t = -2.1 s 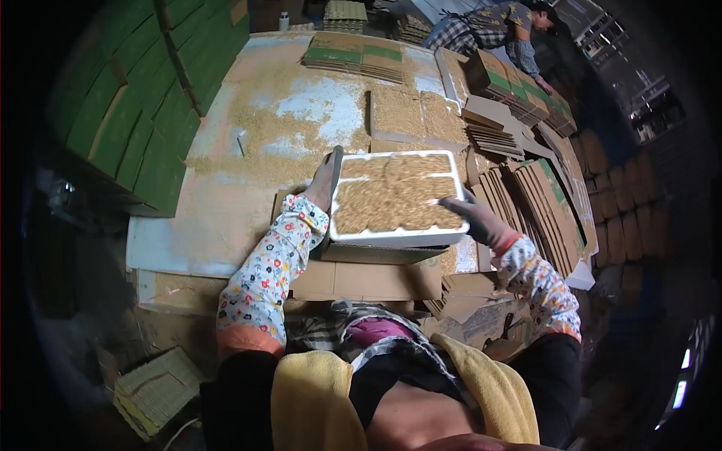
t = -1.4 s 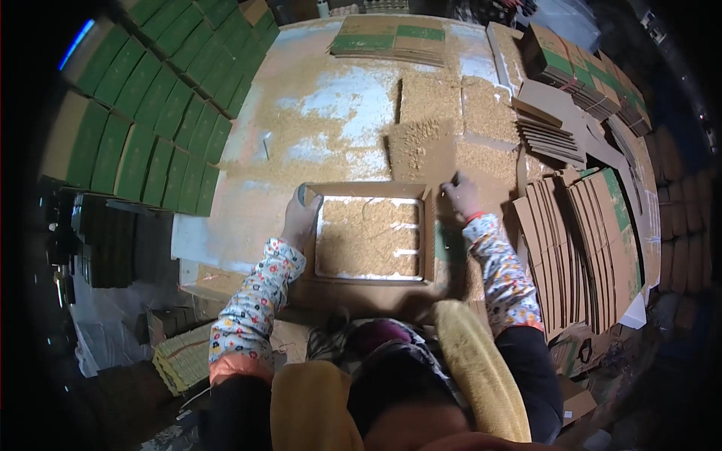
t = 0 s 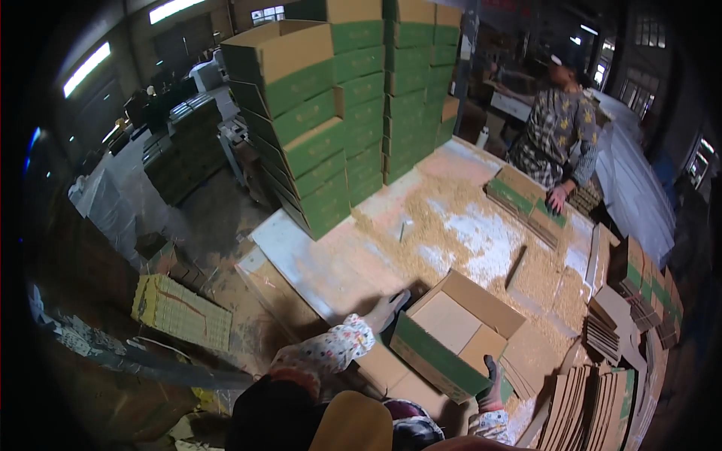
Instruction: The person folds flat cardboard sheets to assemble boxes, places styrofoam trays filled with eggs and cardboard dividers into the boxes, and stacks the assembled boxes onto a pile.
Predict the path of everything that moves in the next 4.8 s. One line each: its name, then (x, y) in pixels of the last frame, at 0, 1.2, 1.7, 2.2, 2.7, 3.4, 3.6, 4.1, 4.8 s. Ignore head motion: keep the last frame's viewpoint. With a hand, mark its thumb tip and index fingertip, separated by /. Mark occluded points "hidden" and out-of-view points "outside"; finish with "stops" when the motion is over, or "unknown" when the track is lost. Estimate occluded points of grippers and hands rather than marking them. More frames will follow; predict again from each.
green and brown cardboard box: (453, 336) (294, 26) stops
green and brown cardboard box: (389, 372) (389, 372) (458, 379) (494, 383) (480, 372) (497, 369) (462, 370) (432, 361) (431, 361)
left hand: (403, 293)/(406, 289) (306, 212)/(296, 196) (408, 353)/(403, 331) (440, 316)/(426, 322) (432, 410)/(460, 375) (439, 381)/(452, 347) (441, 336)/(443, 315) (441, 316)/(442, 303) (441, 316)/(443, 305)
right hand: (487, 359)/(485, 351) (415, 363)/(434, 356) (500, 410)/(514, 402) (560, 405)/(561, 401) (507, 370)/(533, 364) (523, 404)/(532, 387) (496, 384)/(512, 376) outside (539, 450)/outside

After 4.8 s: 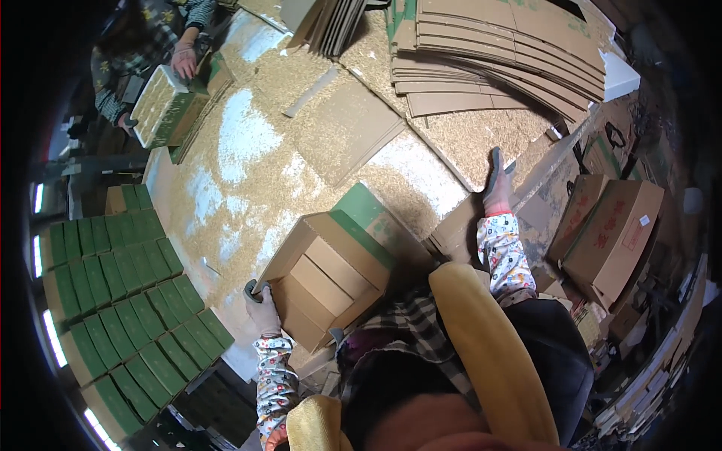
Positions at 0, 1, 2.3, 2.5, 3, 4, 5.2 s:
green and brown cardboard box: (324, 280) (320, 261) (339, 254) (336, 261) (324, 272) (258, 360) (258, 360)
green and brown cardboard box: (378, 229) (378, 229) (378, 229) (378, 229) (378, 229) (378, 229) (365, 185)
white foam tray with husks: (479, 141) (331, 272) (322, 273) hidden hidden hidden hidden
brown cardboard divider: (347, 130) hidden (231, 198) (315, 285) (311, 284) (254, 368) (254, 368)
left hand: (266, 288)/(256, 282) (258, 258)/(260, 253) (259, 281)/(251, 275) (280, 292)/(252, 281) (282, 294)/(284, 288) (325, 350)/(326, 345) (351, 311)/(300, 283)
right hand: (497, 152)/(508, 152) (404, 264)/(389, 233) (296, 185)/(285, 178) (374, 274)/(363, 268) (349, 205)/(340, 186) (290, 326)/(286, 308) (353, 219)/(348, 171)

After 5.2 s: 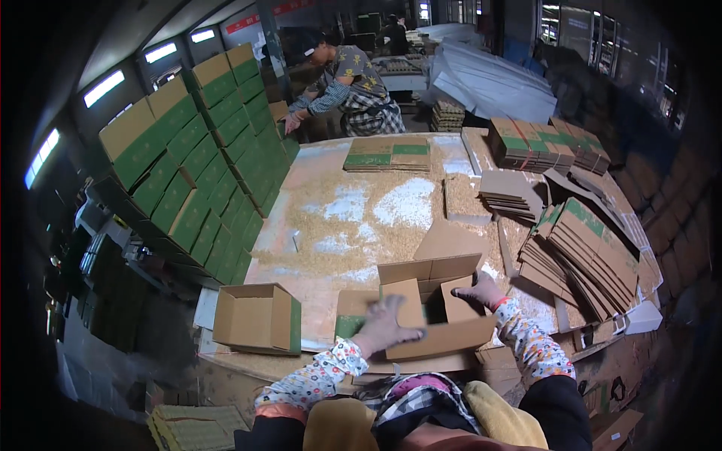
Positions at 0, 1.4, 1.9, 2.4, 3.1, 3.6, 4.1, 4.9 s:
green and brown cardboard box: (434, 307) (403, 329) (400, 327) (405, 317) (416, 302) (415, 316) (425, 296) (413, 312)
white foam tray with husks: hidden (513, 246) (501, 257) (477, 259) (414, 302) (409, 317) hidden hidden
brown cardboard divider: (451, 242) (451, 242) (451, 242) (451, 242) (451, 242) (450, 249) (419, 309) (400, 312)
left hand: (418, 339)/(403, 295) (370, 295)/(365, 286) (366, 298)/(361, 289) (360, 286)/(359, 286) (378, 267)/(374, 270) (369, 280)/(366, 281) (398, 278)/(393, 250) (389, 317)/(381, 309)
right hand: (461, 293)/(476, 268) (515, 269)/(516, 275) (498, 277)/(512, 288) (501, 299)/(502, 289) (448, 312)/(459, 285) (470, 255)/(480, 234) (452, 341)/(441, 332) (444, 310)/(453, 292)

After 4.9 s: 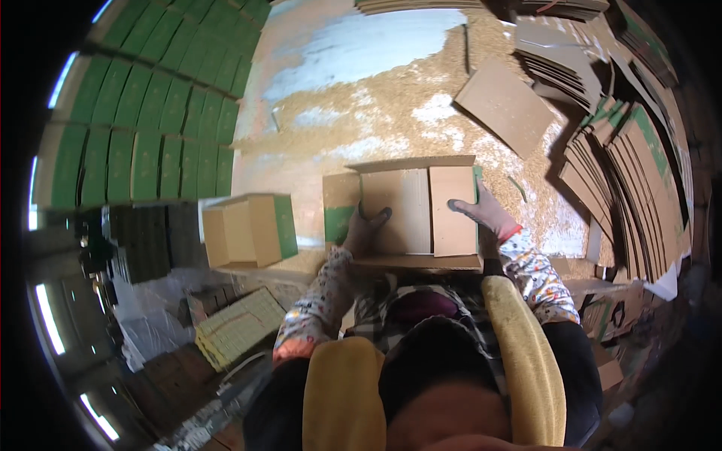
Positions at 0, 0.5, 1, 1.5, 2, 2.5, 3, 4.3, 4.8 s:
green and brown cardboard box: (417, 212) (334, 225) (225, 230) stops
green and brown cardboard box: (340, 209) (340, 209) (340, 209) (406, 247) (421, 224) (393, 222) (428, 213) (385, 220) (386, 226)
white foam tray with husks: (491, 45) (491, 45) (491, 45) (491, 45) (491, 45) (491, 45) (491, 45) (471, 79) (459, 68)
brown cardboard divider: (400, 211) (310, 227) (214, 234) stops
left hand: (388, 214)/(380, 200) (214, 266)/(212, 261) (274, 271)/(279, 267) (331, 249)/(309, 223) (405, 248)/(387, 239) (376, 207)/(328, 177) (355, 251)/(350, 224) (348, 185)/(343, 171) (346, 189)/(344, 173)
right hand: (457, 210)/(472, 182) (405, 220)/(399, 216) (290, 234)/(306, 204) (525, 254)/(532, 235) (453, 184)/(485, 151) (444, 234)/(457, 181) (494, 185)/(489, 168) (495, 107)/(496, 106) (466, 99)/(464, 105)

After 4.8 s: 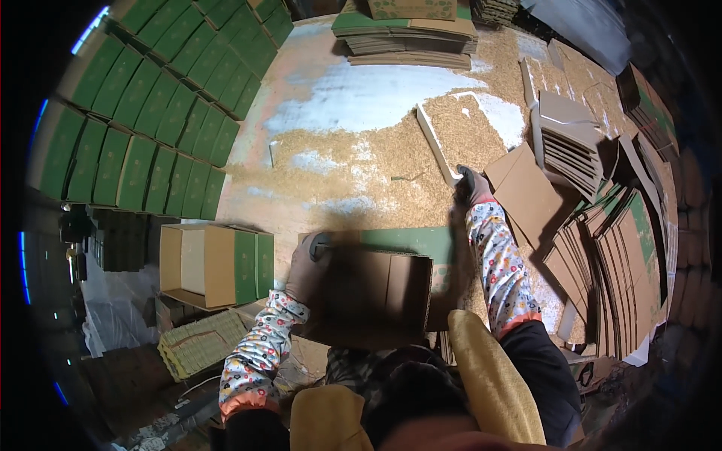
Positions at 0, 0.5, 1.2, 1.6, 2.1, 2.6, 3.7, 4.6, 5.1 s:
green and brown cardboard box: (363, 295) (368, 294) (369, 311) (386, 272) (386, 278) (388, 274) (225, 256) (183, 257) (183, 257)
flat green and brown carton: (389, 242) (389, 242) (389, 242) (389, 242) (389, 242) (389, 242) (389, 242) (345, 210) (270, 186)
white foam tray with husks: (463, 135) (459, 146) (388, 251) (388, 279) (388, 279) hidden hidden hidden hidden
brown cardboard divider: (525, 194) (525, 194) (525, 194) (505, 222) (439, 215) (394, 275) (220, 254) (174, 269) (174, 269)
left hand: (329, 250)/(330, 234) (330, 247)/(329, 232) (328, 202)/(367, 210) (333, 222)/(334, 223) (329, 214)/(330, 214) (368, 270)/(369, 250) (202, 278)/(194, 278) (284, 301)/(292, 290) (293, 300)/(295, 300)
right hand: (463, 168)/(460, 174) (489, 167)/(476, 168) (431, 280)/(451, 254) (517, 254)/(520, 229) (425, 259)/(432, 248) (410, 283)/(419, 257) (242, 269)/(254, 250) (441, 253)/(433, 228) (296, 175)/(313, 167)

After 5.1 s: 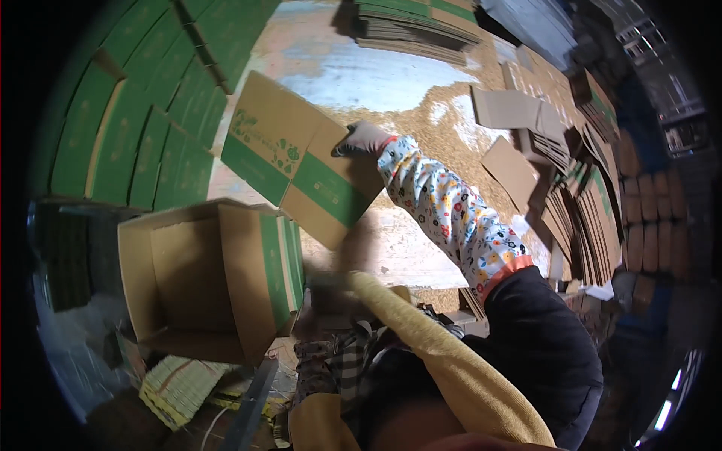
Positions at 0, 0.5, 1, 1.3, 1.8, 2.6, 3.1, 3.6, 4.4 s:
flat green and brown carton: (302, 161) (540, 214) (507, 262) (570, 261) (570, 261) (570, 261) hidden hidden hidden
stack of flat green and brown cartons: (596, 220) (596, 220) (596, 220) (599, 229) (594, 232) (485, 254) (491, 238) (491, 238) (494, 249)
stack of flat green and brown cartons: (560, 220) (560, 220) (560, 220) (560, 220) (560, 220) (560, 220) (580, 230) (597, 231) (607, 174)
green and brown cardboard box: hidden hidden hidden hidden hidden (486, 252) (493, 237) (493, 237) (480, 246)
left hand: (313, 296)/(311, 295) (389, 267)/(388, 265) (467, 254)/(456, 232) (578, 207)/(570, 188) (581, 218)/(569, 219) (390, 278)/(384, 265) (507, 249)/(506, 224) (502, 246)/(503, 220) (499, 247)/(499, 223)
right hand: (339, 149)/(349, 142) (568, 253)/(574, 248) (555, 287)/(562, 274) (606, 278)/(602, 272) (612, 271)/(608, 265) (551, 261)/(545, 257) (573, 251)/(572, 243) (582, 257)/(584, 250) (543, 246)/(545, 236)

